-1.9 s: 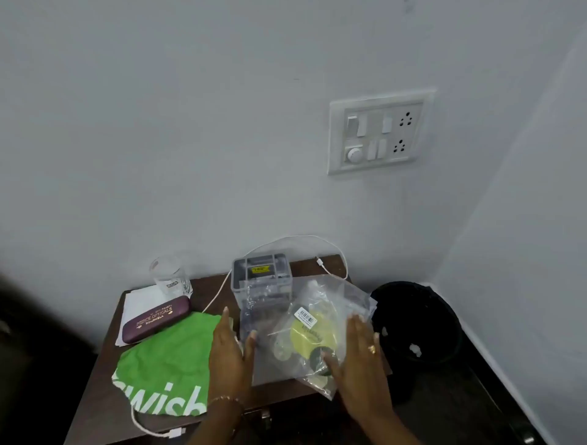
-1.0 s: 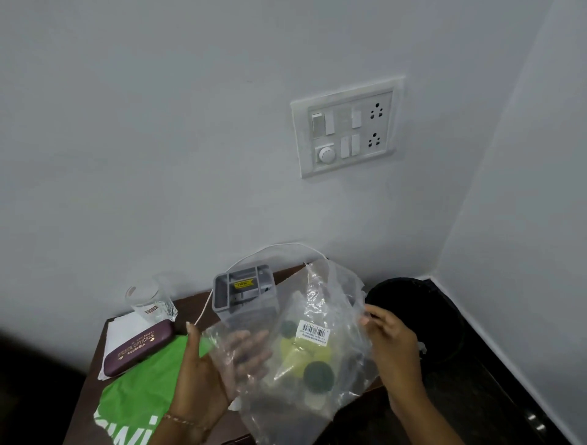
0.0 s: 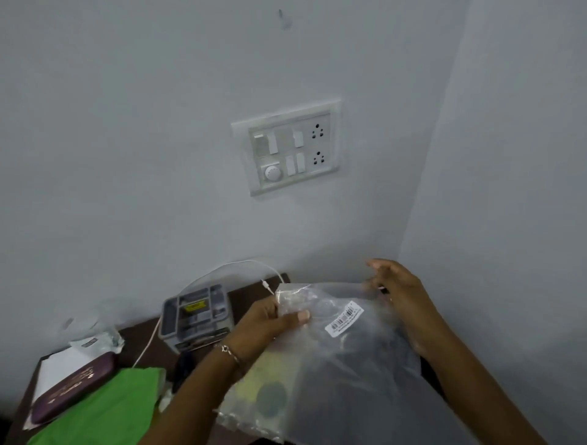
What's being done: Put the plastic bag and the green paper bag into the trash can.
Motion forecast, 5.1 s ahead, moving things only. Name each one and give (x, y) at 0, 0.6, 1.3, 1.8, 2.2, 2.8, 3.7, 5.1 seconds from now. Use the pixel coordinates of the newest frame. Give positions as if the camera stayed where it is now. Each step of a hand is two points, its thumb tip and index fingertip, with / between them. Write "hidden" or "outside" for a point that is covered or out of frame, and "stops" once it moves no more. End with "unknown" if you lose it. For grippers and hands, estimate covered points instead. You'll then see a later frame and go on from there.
clear plastic bag with barcode: (349, 367) (387, 319) (371, 323) (361, 325) (361, 325) (361, 325) hidden hidden
Premia plastic pouch with yellow and green circles: (264, 385) (264, 385) (267, 359) (282, 378) (338, 361) (372, 320) (357, 317) (357, 317)
green paper bag: (105, 413) (105, 413) (105, 413) (105, 413) (105, 413) (105, 413) (103, 439) (273, 368)
left hand: (311, 318)/(312, 312) (364, 330)/(344, 300) (282, 350)/(293, 329) (252, 381)/(239, 360) (316, 360)/(309, 346) (326, 346)/(318, 325) outside (228, 396)/(226, 387)
right hand: (373, 264)/(364, 262) (413, 316)/(435, 296) (388, 345)/(407, 339) (297, 375)/(313, 367) (368, 366)/(370, 350) (397, 347)/(401, 339) (147, 389)/(170, 366) (329, 349)/(327, 331)

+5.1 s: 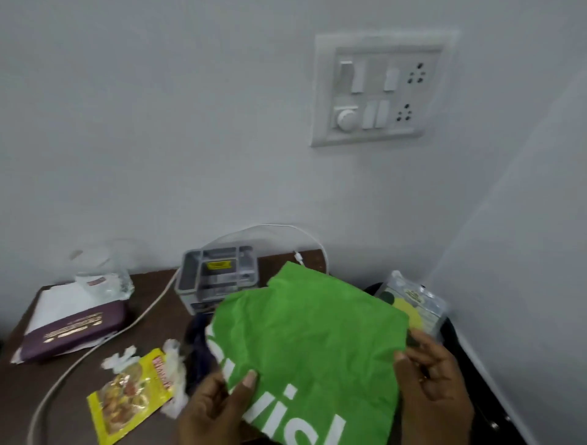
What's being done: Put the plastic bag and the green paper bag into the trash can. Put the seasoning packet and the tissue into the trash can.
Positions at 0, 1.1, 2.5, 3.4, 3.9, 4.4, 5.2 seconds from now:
green paper bag: (307, 358) (402, 307) stops
yellow seasoning packet: (130, 396) (130, 396) (146, 387) (235, 344) (422, 325) (407, 338) (407, 338)
crumpled white tissue: (174, 376) (174, 376) (174, 376) (174, 376) (174, 376) (174, 376) (171, 336)
left hand: (256, 384)/(258, 373) (390, 359)/(382, 341) (114, 405)/(109, 382) (225, 360)/(225, 355) (382, 339)/(381, 332) (343, 365)/(342, 357) (146, 394)/(137, 381)
right hand: (393, 353)/(404, 332) (442, 371)/(445, 359) (118, 425)/(116, 412) (261, 361)/(262, 360) (438, 340)/(436, 340) (420, 356)/(419, 352) (178, 399)/(166, 383)

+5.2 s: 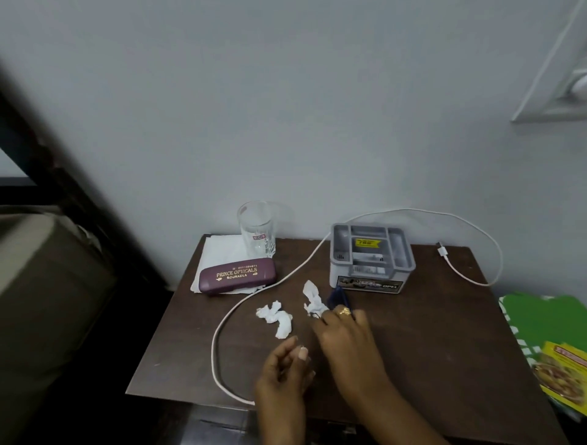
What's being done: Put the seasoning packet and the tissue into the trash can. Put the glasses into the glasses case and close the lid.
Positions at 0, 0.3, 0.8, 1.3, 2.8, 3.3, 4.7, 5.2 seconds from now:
crumpled white tissue: (315, 301) (318, 363) (259, 356) (251, 344) (563, 383) stops
crumpled white tissue: (276, 317) (276, 317) (274, 318) (278, 350) (566, 389) stops
maroon glasses case: (237, 275) (237, 275) (237, 275) (237, 275) (237, 275) (237, 275) (236, 269) (271, 328)
left hand: (305, 350)/(298, 335) (307, 327)/(299, 305) (260, 345)/(259, 333) (242, 339)/(247, 322) (578, 386)/outside outside (207, 275)/(207, 263) (243, 348)/(228, 313)
right hand: (323, 363)/(316, 345) (321, 353)/(306, 340) (285, 317)/(268, 299) (279, 330)/(266, 316) outside outside (263, 274)/(262, 267) (307, 354)/(314, 316)

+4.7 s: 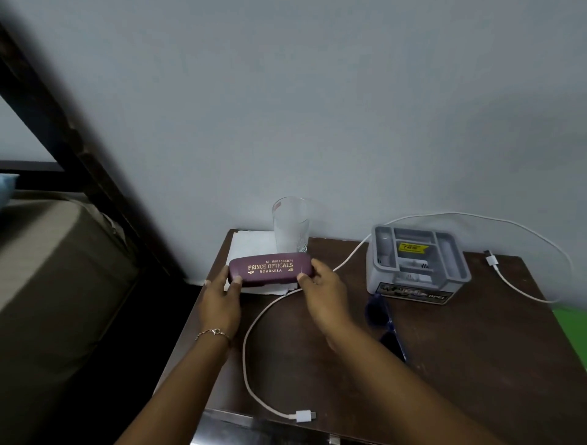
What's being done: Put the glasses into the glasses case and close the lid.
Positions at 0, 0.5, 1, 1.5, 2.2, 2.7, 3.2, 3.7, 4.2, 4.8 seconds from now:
maroon glasses case: (271, 269) (312, 337) (324, 355) (320, 352) (313, 350) (313, 353) (313, 340) (309, 340) (321, 342) (335, 346)
left hand: (240, 274)/(239, 260) (281, 356)/(265, 317) (303, 380)/(262, 336) (308, 383)/(293, 321) (299, 379)/(291, 330) (294, 385)/(274, 332) (300, 383)/(274, 308) (297, 369)/(271, 310) (303, 352)/(267, 308) (378, 300)/(377, 291)
right hand: (300, 276)/(298, 268) (350, 368)/(357, 326) (360, 382)/(370, 327) (327, 406)/(324, 347) (330, 368)/(327, 332) (337, 338)/(336, 322) (352, 363)/(357, 311) (351, 370)/(353, 324) (400, 353)/(404, 331) (410, 368)/(415, 353)

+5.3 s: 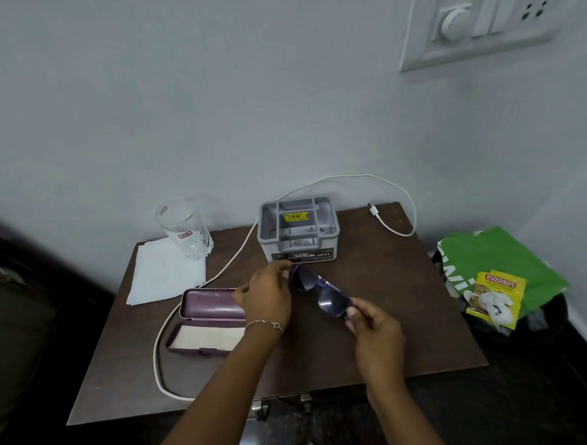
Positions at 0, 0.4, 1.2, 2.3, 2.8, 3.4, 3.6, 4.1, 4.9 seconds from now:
maroon glasses case: (211, 322) (211, 322) (211, 322) (252, 320) (250, 322) (249, 330) (249, 331) (253, 331) (306, 291)
blue sunglasses: (320, 290) (281, 288) (219, 337) (262, 331) (261, 332) (261, 332) hidden hidden hidden
left hand: (279, 269)/(290, 259) (240, 279)/(246, 268) (185, 339)/(190, 329) (219, 341)/(209, 305) (219, 340)/(216, 304) (213, 338)/(213, 318) (205, 328)/(214, 320) (221, 334)/(218, 320) (274, 292)/(266, 282)
right hand: (350, 312)/(346, 299) (326, 291)/(320, 277) (255, 328)/(253, 319) (302, 317)/(310, 281) (303, 322)/(295, 290) (307, 308)/(296, 298) (293, 315)/(293, 304) (296, 323)/(297, 304) (346, 284)/(349, 266)

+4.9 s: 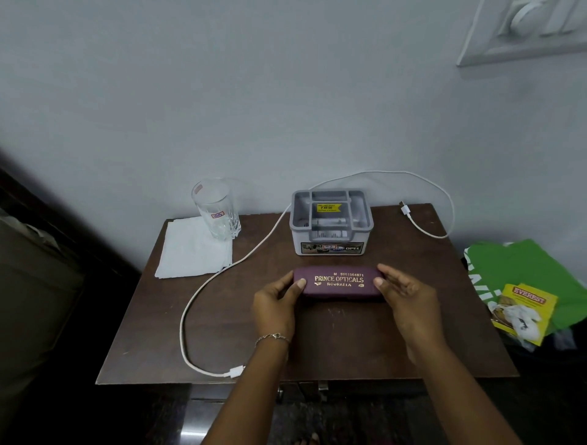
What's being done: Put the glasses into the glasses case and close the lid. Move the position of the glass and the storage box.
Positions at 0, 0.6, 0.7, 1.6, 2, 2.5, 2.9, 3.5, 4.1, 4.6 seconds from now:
clear drinking glass: (216, 210) (216, 210) (216, 210) (216, 203) (224, 212) (398, 239) (415, 225) stops
grey storage box: (331, 221) (331, 221) (331, 221) (331, 221) (331, 221) (331, 221) (331, 221) (331, 221) (331, 221) (266, 217)
left hand: (302, 281)/(294, 270) (305, 276)/(292, 269) (288, 273)/(280, 264) (236, 219)/(209, 197) (248, 236)/(219, 200) (423, 273)/(386, 219) (438, 255)/(403, 216) (442, 256)/(406, 209) (289, 217)/(287, 213) (218, 217)/(237, 223)
right hand: (376, 280)/(379, 263) (380, 275)/(383, 257) (380, 263)/(388, 246) (226, 232)/(231, 212) (232, 247)/(233, 215) (402, 278)/(400, 241) (424, 261)/(422, 227) (419, 264)/(435, 234) (355, 236)/(370, 221) (293, 234)/(292, 222)

